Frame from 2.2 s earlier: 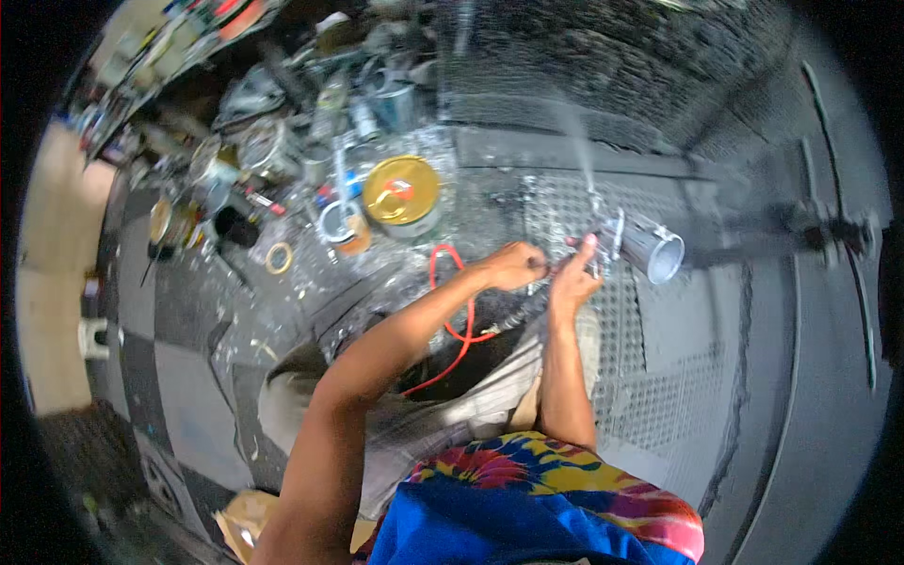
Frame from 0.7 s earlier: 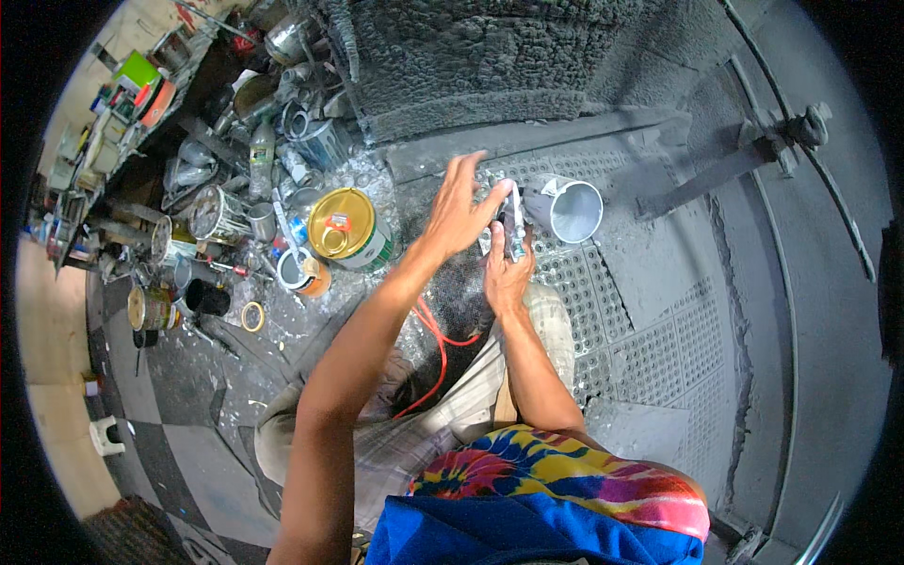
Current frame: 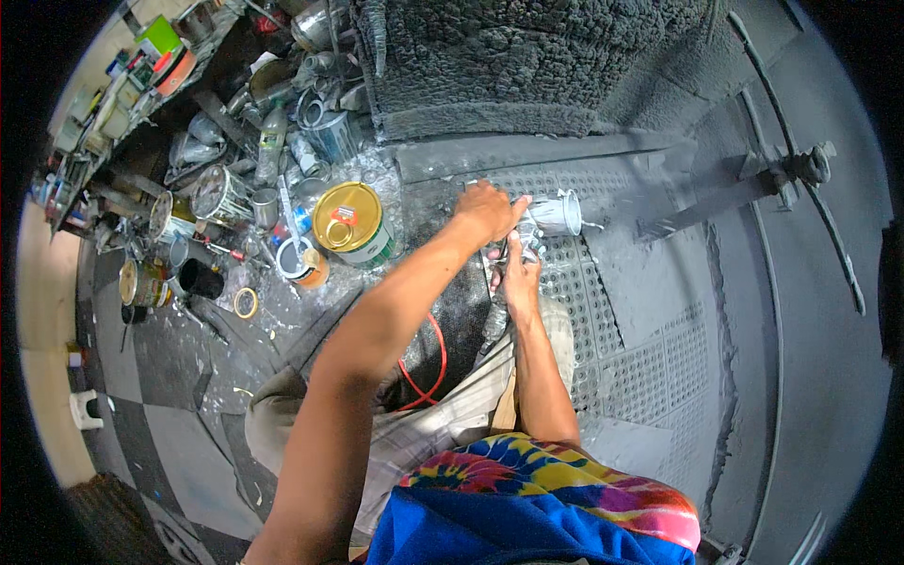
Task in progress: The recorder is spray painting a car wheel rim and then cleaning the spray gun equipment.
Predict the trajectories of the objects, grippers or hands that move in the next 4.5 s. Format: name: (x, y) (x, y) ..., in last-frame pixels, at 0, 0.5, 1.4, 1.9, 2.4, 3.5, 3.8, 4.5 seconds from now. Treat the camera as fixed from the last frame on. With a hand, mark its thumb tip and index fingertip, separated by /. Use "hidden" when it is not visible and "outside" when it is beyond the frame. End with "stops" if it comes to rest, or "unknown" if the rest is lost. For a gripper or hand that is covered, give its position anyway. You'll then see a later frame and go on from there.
metal spray gun with cup: (534, 226) (535, 226) (544, 223) (517, 228) (502, 243) (481, 215) (329, 197) (316, 365)
red air hose: (438, 370) (440, 371) (448, 341) (384, 350) (346, 372) (348, 365) (311, 393) (226, 509)
left hand: (529, 200)/(495, 197) (530, 202)/(499, 194) (545, 258)/(528, 225) (494, 271)/(490, 232) (457, 297)/(476, 248) (467, 263)/(438, 207) (343, 244)/(327, 217) (316, 386)/(300, 379)
right hand: (515, 234)/(500, 242) (514, 234)/(500, 244) (507, 237)/(533, 226) (447, 277)/(463, 249) (413, 293)/(408, 279) (414, 293)/(410, 264) (374, 240)/(377, 234) (339, 210)/(353, 201)

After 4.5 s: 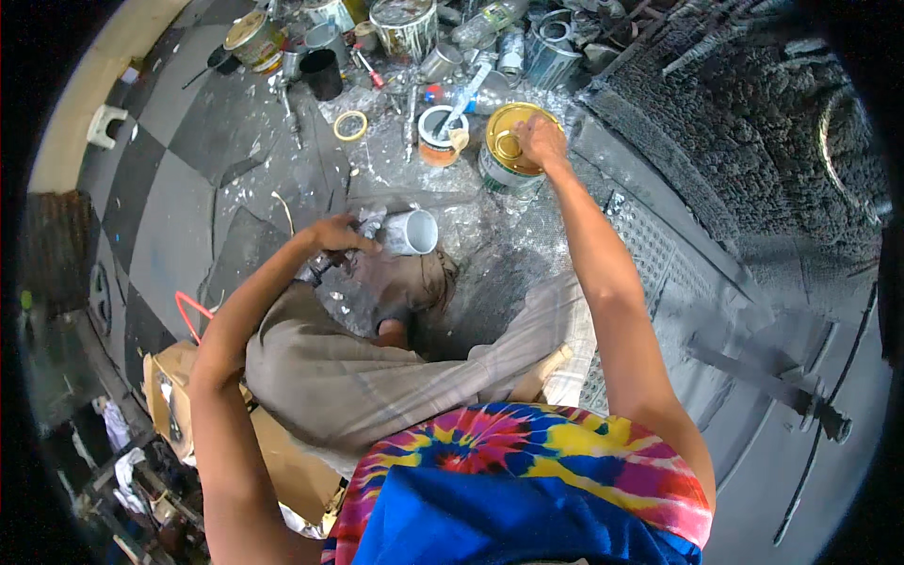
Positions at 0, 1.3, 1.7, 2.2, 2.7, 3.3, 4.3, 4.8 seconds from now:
metal spray gun with cup: (384, 232) (386, 245) (385, 244) (394, 233) (396, 221) (402, 234) (361, 41) hidden
green can with gold lid: (517, 147) (473, 208) (467, 212) (475, 202) (517, 144) (498, 143) (514, 134) (514, 134)
red air hose: (186, 308) (226, 339) (223, 339) (233, 331) (253, 306) (250, 288) (123, 303) hidden
left hand: (373, 251)/(354, 231) (383, 259)/(364, 266) (380, 259)/(360, 261) (387, 250)/(372, 242) (381, 253)/(384, 230) (375, 261)/(389, 240) (331, 86)/(327, 50) unknown
right hand: (517, 123)/(531, 126) (422, 237)/(427, 226) (415, 248)/(420, 231) (436, 216)/(446, 213) (533, 119)/(531, 134) (523, 121)/(520, 132) (513, 176)/(512, 171) unknown

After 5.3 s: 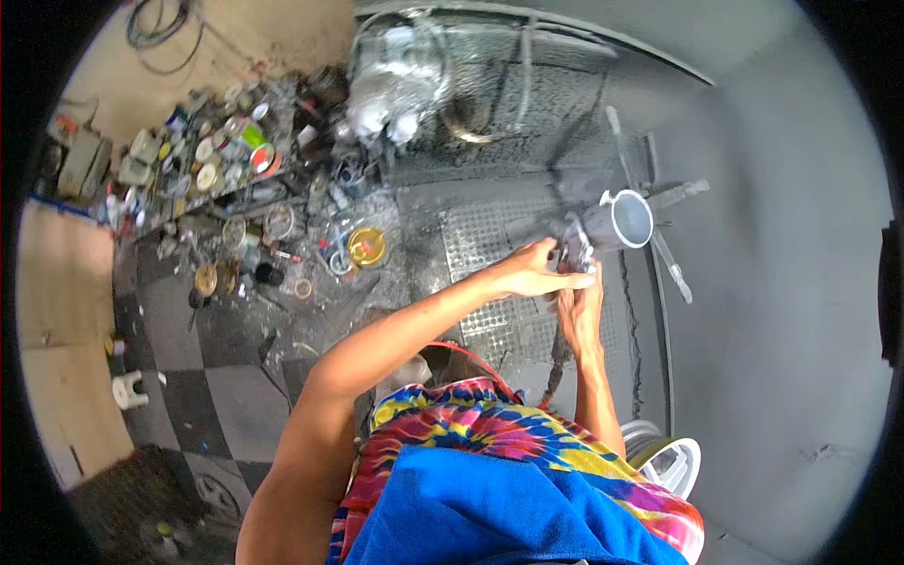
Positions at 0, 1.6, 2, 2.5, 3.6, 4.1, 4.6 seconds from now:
metal spray gun with cup: (590, 237) (561, 218) (557, 143) (439, 45) (401, 37) (457, 60) (516, 86)
red air hose: (477, 360) (441, 337) (431, 297) (298, 236) (333, 162) (358, 150) (439, 249)
left hand: (584, 284)/(557, 243) (567, 227)/(535, 237) (514, 184)/(498, 187) (407, 102)/(389, 111) (360, 70)/(345, 77) (417, 148)/(411, 157) (546, 383)/(537, 371)
right hand: (562, 271)/(573, 258) (541, 257)/(539, 277) (536, 172)/(532, 179) (427, 110)/(452, 96) (494, 330)/(491, 330) (494, 399)/(493, 402) (505, 446)/(498, 446)

